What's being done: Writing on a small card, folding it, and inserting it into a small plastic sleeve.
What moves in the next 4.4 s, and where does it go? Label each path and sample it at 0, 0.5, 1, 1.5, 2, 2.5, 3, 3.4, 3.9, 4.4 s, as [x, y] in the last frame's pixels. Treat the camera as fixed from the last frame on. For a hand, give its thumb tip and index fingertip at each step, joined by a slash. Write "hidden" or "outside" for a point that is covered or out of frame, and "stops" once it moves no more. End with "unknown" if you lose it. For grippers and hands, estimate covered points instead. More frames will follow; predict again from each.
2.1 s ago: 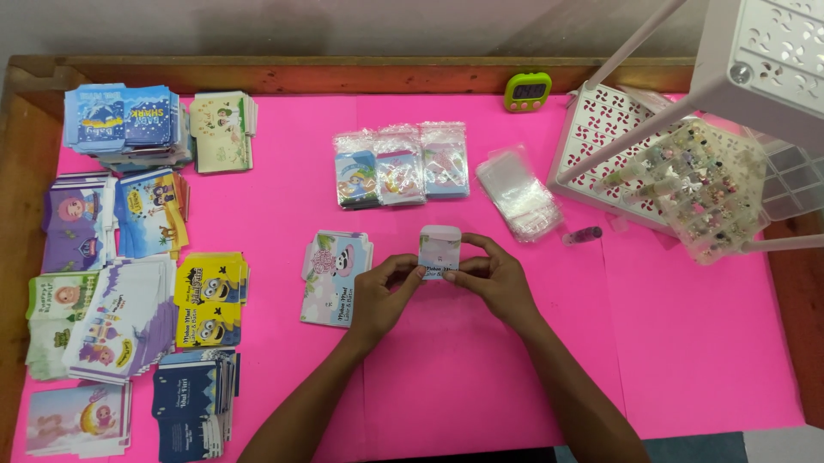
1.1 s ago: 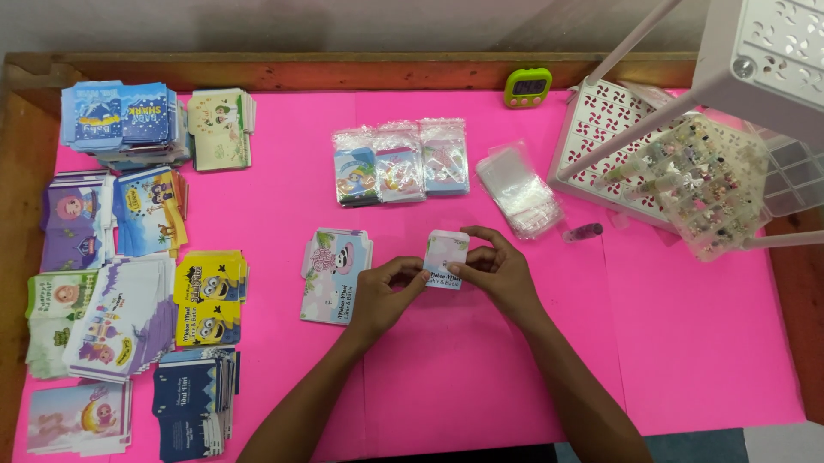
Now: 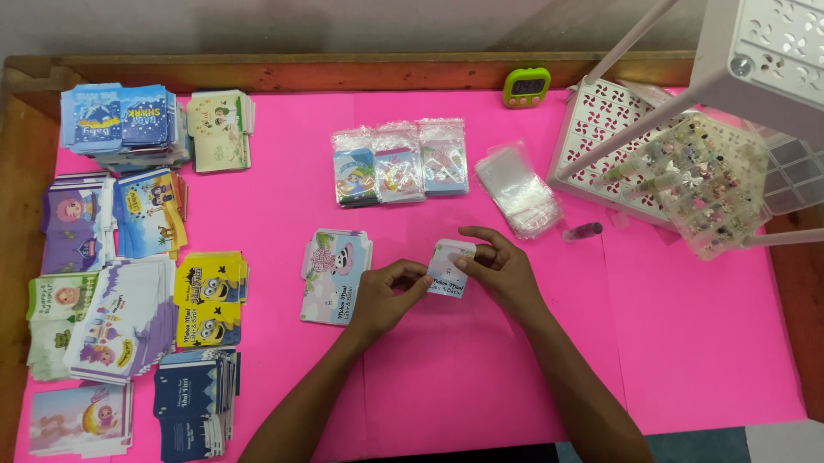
folded panda card envelope: [451, 268] [452, 270] [450, 268] [450, 267] [446, 259] [444, 258] [444, 258] [448, 262] [446, 259] [439, 284]
right hand: [452, 267]/[457, 231] [455, 264]/[462, 234] [455, 262]/[465, 226] [454, 263]/[468, 220] [447, 273]/[456, 230] [446, 279]/[452, 231] [454, 254]/[451, 249] [460, 247]/[459, 244] [463, 246]/[456, 240] [451, 266]/[440, 263]

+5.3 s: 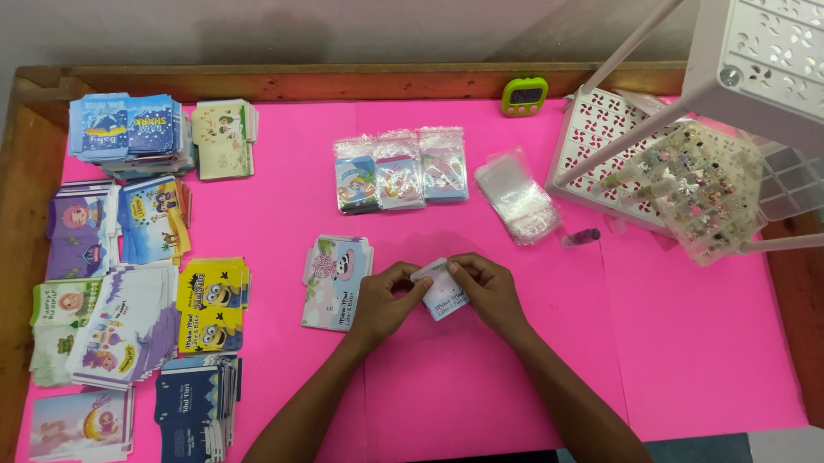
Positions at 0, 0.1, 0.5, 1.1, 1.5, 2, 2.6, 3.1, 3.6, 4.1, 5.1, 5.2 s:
folded panda card envelope: [442, 289] [443, 290] [438, 308] [379, 269] [432, 277] [434, 307] [412, 289] [431, 293] [441, 311] [437, 318] [442, 267] [442, 269]
left hand: [429, 279]/[428, 280] [429, 282]/[429, 281] [429, 278]/[429, 277] [356, 244]/[358, 246] [456, 323]/[442, 303] [430, 280]/[428, 281] [393, 261]/[392, 266] [419, 275]/[416, 268] [433, 287]/[431, 282] [425, 284]/[425, 287] [427, 279]/[427, 281] [427, 281]/[425, 287]
right hand: [452, 268]/[441, 265] [451, 269]/[442, 265] [438, 282]/[433, 282] [442, 285]/[440, 294] [449, 268]/[438, 271] [436, 287]/[432, 290] [446, 285]/[446, 294] [443, 280]/[438, 277] [441, 285]/[435, 289] [439, 291]/[437, 296] [435, 285]/[450, 252] [435, 288]/[449, 253]

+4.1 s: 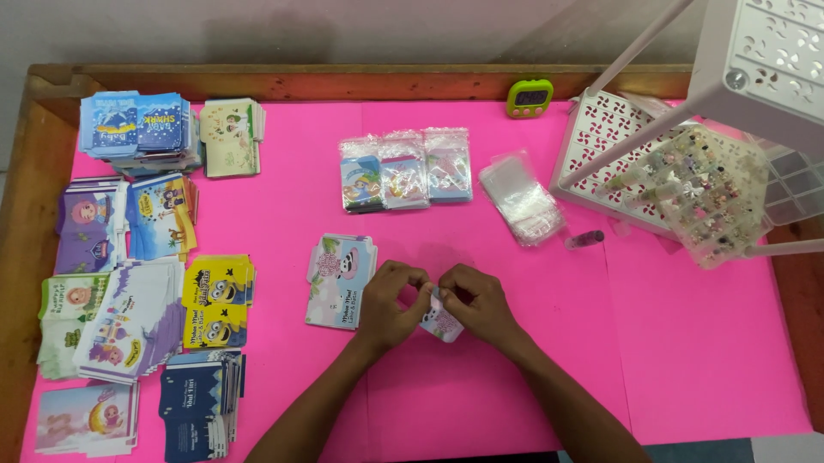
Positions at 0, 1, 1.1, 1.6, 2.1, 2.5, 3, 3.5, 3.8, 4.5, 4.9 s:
folded panda card envelope: [440, 316] [446, 266] [446, 268] [442, 263] [446, 273] [441, 288] [447, 283] [454, 286] [456, 282] [443, 267] [448, 265]
clear plastic sleeve: hidden hidden hidden hidden hidden hidden [520, 193] [520, 193] [518, 188] [424, 259] [402, 262]
left hand: [429, 282]/[429, 286] [431, 277]/[431, 279] [430, 280]/[429, 286] [426, 274]/[425, 273] [430, 281]/[428, 270] [421, 272]/[422, 275] [419, 272]/[424, 279] [438, 288]/[438, 270] [444, 301]/[443, 286] [412, 261]/[418, 251] [407, 259]/[408, 246]
right hand: [442, 289]/[440, 295] [439, 284]/[454, 251] [439, 286]/[453, 252] [444, 283]/[461, 252] [471, 257]/[472, 235] [450, 269]/[443, 282] [495, 240]/[489, 248] [492, 231]/[518, 206] [489, 234]/[519, 207] [440, 287]/[435, 257] [444, 282]/[450, 242]

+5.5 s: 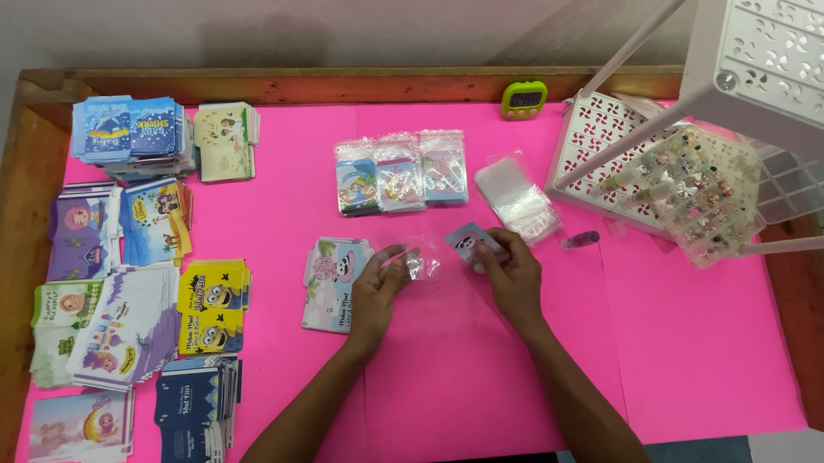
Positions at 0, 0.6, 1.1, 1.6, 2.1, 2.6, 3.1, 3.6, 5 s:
folded panda card envelope: [474, 247] [474, 248] [451, 267] [448, 273] [438, 270] [426, 267] [432, 260] [434, 264] [439, 265]
clear plastic sleeve: [409, 260] [400, 258] [404, 257] [414, 264] [422, 264] [412, 257] [426, 255] [439, 266] [451, 268]
left hand: [398, 260]/[403, 246] [397, 259]/[403, 250] [405, 261]/[409, 244] [410, 265]/[415, 245] [414, 270]/[407, 244] [414, 270]/[400, 243] [415, 269]/[406, 247] [421, 277]/[412, 255] [420, 273]/[413, 256]
right hand: [480, 247]/[485, 232] [485, 247]/[494, 232] [460, 264]/[462, 246] [459, 266]/[456, 251] [457, 271]/[454, 246] [449, 274]/[452, 253] [456, 267]/[463, 248] [454, 268]/[466, 245] [453, 275]/[463, 248]

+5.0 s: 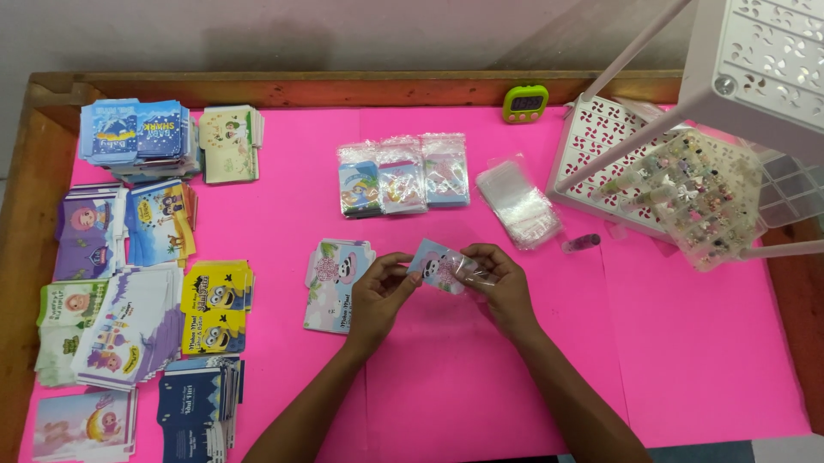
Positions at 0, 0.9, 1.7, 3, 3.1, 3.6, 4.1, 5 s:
folded panda card envelope: [439, 266] [437, 261] [437, 267] [414, 259] [425, 266] [441, 260] [461, 205] [441, 180]
clear plastic sleeve: [451, 269] [449, 265] [446, 268] [416, 251] [427, 258] [441, 253] [462, 197] [441, 172]
left hand: [420, 275]/[414, 258] [411, 271]/[409, 264] [413, 270]/[409, 261] [421, 276]/[412, 275] [429, 283]/[420, 282] [432, 280]/[428, 282] [443, 306]/[440, 299] [437, 308]/[439, 301]
right hand: [453, 276]/[463, 250] [458, 271]/[468, 247] [457, 274]/[466, 250] [463, 267]/[456, 252] [441, 286]/[445, 264] [435, 282]/[447, 283] [469, 231]/[477, 215] [441, 201]/[438, 196]

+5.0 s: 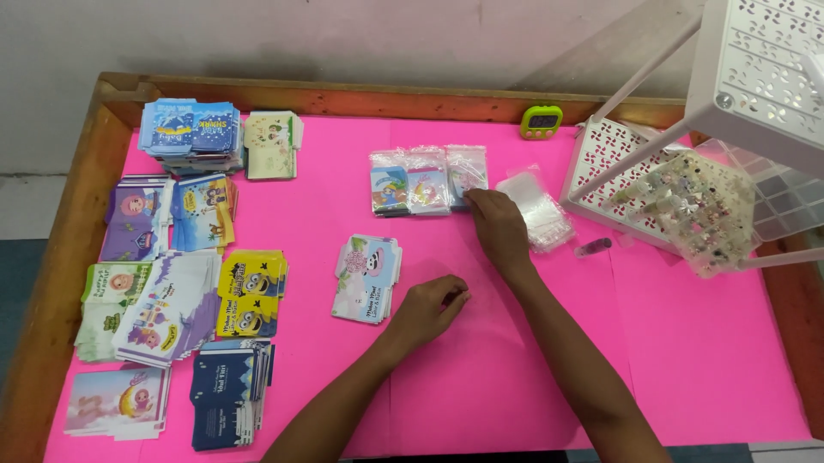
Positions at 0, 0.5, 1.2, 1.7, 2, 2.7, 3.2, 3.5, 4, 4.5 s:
flat panda card with white back: [366, 278] [366, 278] [366, 278] [365, 279] [364, 280] [455, 270] [462, 275] stops
small purple glue stick: [595, 247] [595, 247] [595, 247] [595, 247] [595, 247] [595, 247] [597, 250] [507, 302] [507, 311] [500, 307]
left hand: [466, 296]/[467, 290] [455, 283]/[457, 279] [362, 264]/[344, 244] [346, 245]/[343, 245] [346, 243]/[343, 239] [457, 295]/[462, 300] [464, 299]/[470, 287] [463, 305]/[467, 284] [460, 302]/[463, 289] [460, 302]/[465, 292]
right hand: [469, 201]/[466, 197] [464, 210]/[460, 202] [475, 294]/[473, 279] [475, 292]/[473, 278] [475, 292]/[473, 278] [561, 262]/[580, 257] [585, 250]/[599, 239] [501, 307]/[512, 280] [494, 307]/[507, 303] [489, 305]/[500, 301]

